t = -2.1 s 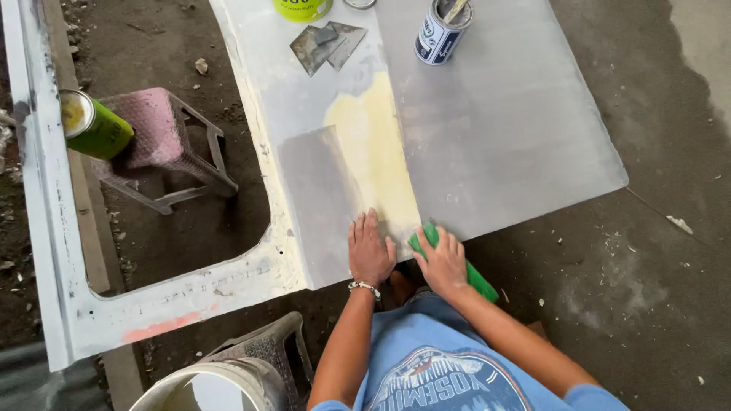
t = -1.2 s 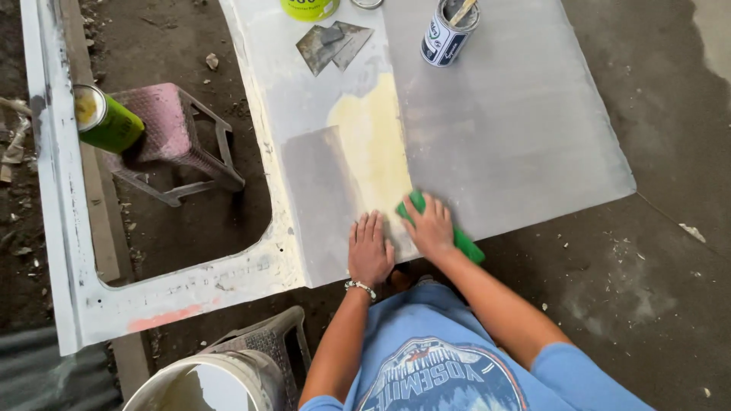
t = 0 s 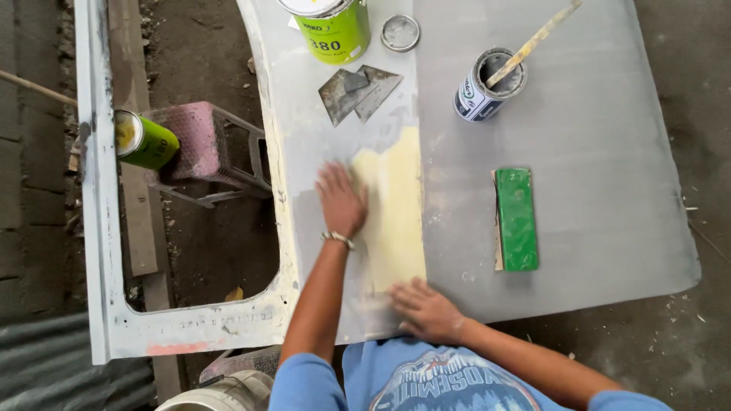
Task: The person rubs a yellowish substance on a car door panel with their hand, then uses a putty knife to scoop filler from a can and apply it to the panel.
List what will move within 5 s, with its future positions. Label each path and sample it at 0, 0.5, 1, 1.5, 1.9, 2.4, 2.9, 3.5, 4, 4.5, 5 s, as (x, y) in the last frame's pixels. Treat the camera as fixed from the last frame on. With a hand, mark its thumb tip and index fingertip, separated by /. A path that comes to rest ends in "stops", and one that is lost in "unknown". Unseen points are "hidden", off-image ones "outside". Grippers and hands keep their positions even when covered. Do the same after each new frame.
large lime-green filler can: (332, 25) (332, 25) (332, 25) (332, 25) (361, 33) (397, 123) (471, 222) (560, 229) (570, 219) stops
large white lid with yellow stains: (313, 3) (313, 3) (313, 3) (313, 3) outside (382, 90) (478, 210) (587, 221) (586, 204) stops
left hand: (365, 184)/(336, 164) (396, 273)/(398, 240) (364, 178)/(347, 149) (351, 80)/(322, 52) (353, 50)/outside (382, 152)/(366, 92) (453, 257)/(448, 188) (558, 257)/(540, 196) (455, 248)/(446, 231) (366, 210)/(354, 184) (412, 300)/(418, 264)
right hand: (406, 313)/(395, 287) (401, 227)/(407, 200) (412, 197)/(433, 169) (381, 78)/(412, 26) (371, 59)/(390, 3) (400, 168)/(411, 131) (463, 263)/(482, 231) (553, 270)/(559, 255) (458, 258)/(452, 237) (378, 275)/(378, 250) (406, 136)/(422, 112)

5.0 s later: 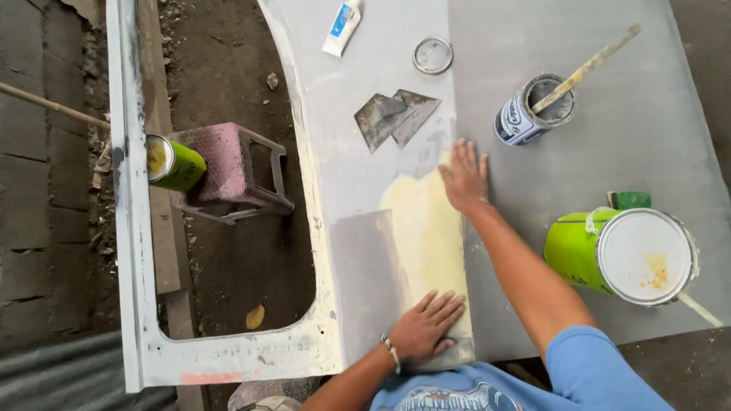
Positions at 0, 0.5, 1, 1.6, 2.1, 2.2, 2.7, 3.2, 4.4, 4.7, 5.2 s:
white and blue hardener tube: (342, 27) (342, 27) (363, 28) (464, 109) (408, 264) (405, 263) (444, 288) (508, 299) (553, 274) (548, 263) (526, 244)
left hand: (453, 339)/(458, 300) (409, 108)/(398, 80) (370, 55)/(344, 34) (463, 133)/(446, 123) (420, 273)/(407, 265) (418, 271)/(408, 270) (442, 282)/(451, 282) (459, 318)/(443, 281) (469, 268)/(422, 254) (468, 257)/(439, 227) (425, 210)/(379, 198)
right hand: (441, 166)/(457, 141) (417, 236)/(412, 204) (442, 147)/(474, 128) (443, 157)/(458, 132) (426, 247)/(439, 215) (430, 264)/(441, 231) (436, 311)/(459, 274) (500, 313)/(520, 280) (544, 288)/(548, 252) (538, 275)/(541, 245) (519, 258)/(528, 231)

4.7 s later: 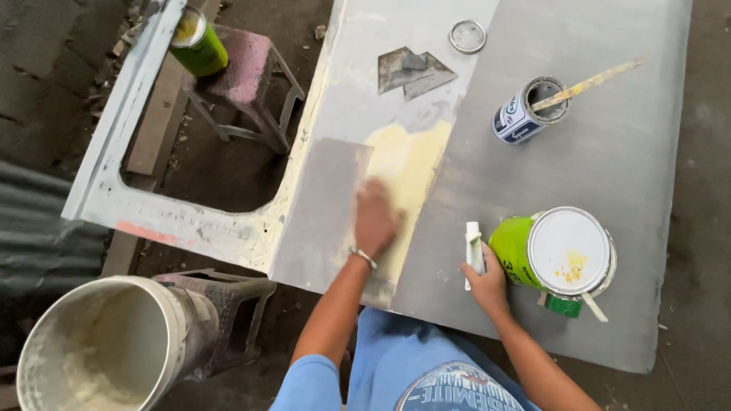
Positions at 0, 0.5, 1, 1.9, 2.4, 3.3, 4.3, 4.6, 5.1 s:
white and blue hardener tube: (474, 250) (465, 231) (465, 188) (467, 186) (441, 196) stops
left hand: (412, 216)/(399, 182) (395, 166)/(362, 140) (413, 146)/(387, 118) (417, 213)/(405, 178) (405, 250)/(389, 219) (407, 254)/(386, 225) (407, 238)/(377, 215) (406, 246)/(383, 219) (403, 240)/(377, 214)
right hand: (463, 262)/(477, 240) (454, 242)/(472, 226) (451, 196)/(473, 188) (452, 196)/(473, 184) (434, 217)/(452, 191) (432, 217)/(443, 191) stops

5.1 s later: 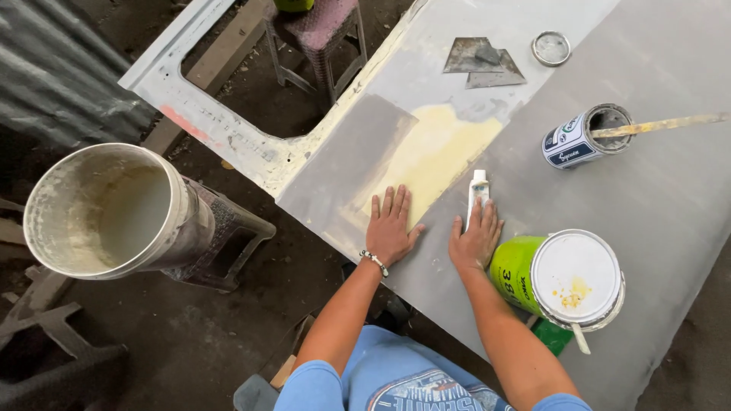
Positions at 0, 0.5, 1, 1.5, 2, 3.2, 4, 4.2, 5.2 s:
white and blue hardener tube: (479, 196) (479, 196) (479, 196) (478, 195) (478, 196) (509, 177) stops
left hand: (423, 225)/(407, 191) (420, 216)/(399, 180) (432, 205)/(416, 170) (450, 189)/(440, 155) (463, 171)/(460, 137) (450, 181)/(463, 153) (490, 153)/(501, 126) (476, 165)/(487, 138) (486, 155)/(493, 126)
right hand: (457, 219)/(481, 197) (457, 218)/(481, 196) (456, 219)/(481, 196) (458, 218)/(481, 197) (465, 222)/(482, 201) (438, 239)/(460, 222) (466, 213)/(491, 200) (477, 206)/(503, 195) (486, 199)/(511, 187)

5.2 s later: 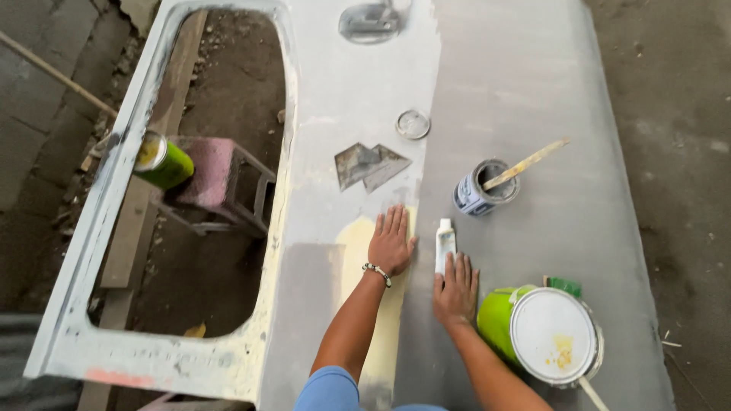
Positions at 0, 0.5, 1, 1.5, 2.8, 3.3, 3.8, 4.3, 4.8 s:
left hand: (414, 239)/(403, 211) (402, 304)/(392, 272) (398, 345)/(386, 311) (409, 292)/(396, 260) (407, 314)/(392, 279) (402, 355)/(387, 317) (406, 338)/(390, 301) (386, 404)/(380, 362) (479, 340)/(470, 327)
right hand: (438, 276)/(450, 254) (437, 280)/(450, 257) (438, 279)/(451, 256) (436, 278)/(450, 255) (437, 281)/(451, 258) (439, 283)/(452, 260) (438, 279)/(453, 256) (417, 332)/(432, 306) (494, 397)/(496, 381)

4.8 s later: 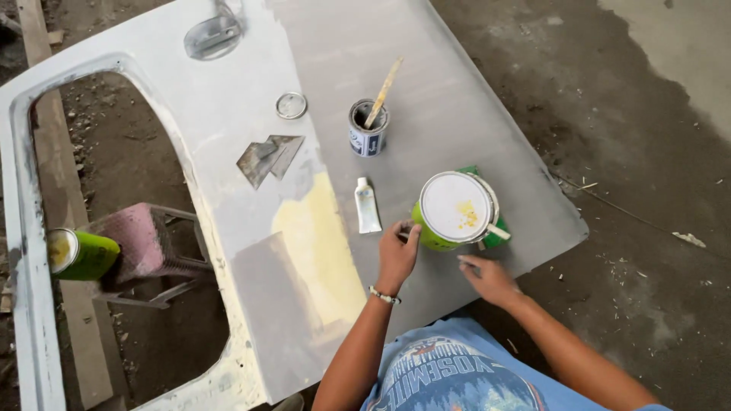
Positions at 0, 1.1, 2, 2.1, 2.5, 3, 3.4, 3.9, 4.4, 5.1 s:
large lime-green filler can: (452, 213) (452, 213) (463, 197) (464, 197) (457, 193) (463, 190) stops
large white lid with yellow stains: (455, 207) (436, 199) (413, 256) (419, 253) (419, 253) (419, 253) (419, 253) (419, 253) (419, 253) hidden
small dark gray sandpaper piece: (266, 150) (266, 150) (266, 150) (266, 150) (266, 150) (266, 150) (266, 150) (272, 133) (306, 142) (309, 145)
flat metal putty blade: (254, 164) (254, 164) (254, 164) (254, 164) (254, 164) (254, 164) (254, 164) (254, 164) (254, 164) (265, 148)
left hand: (419, 227)/(412, 224) (438, 221)/(439, 207) (424, 274)/(390, 265) (410, 275)/(376, 273) (418, 280)/(392, 280) (364, 254)/(365, 260) (383, 257)/(376, 237) (279, 147)/(260, 132) (304, 144)/(286, 130) (286, 144)/(280, 130)
right hand: (461, 269)/(459, 258) (505, 199)/(506, 180) (472, 236)/(475, 204) (477, 233)/(476, 208) (484, 219)/(486, 197) (474, 245)/(477, 249) (382, 237)/(376, 230) (368, 228)/(368, 219) (360, 234)/(360, 224) (332, 206)/(331, 196)

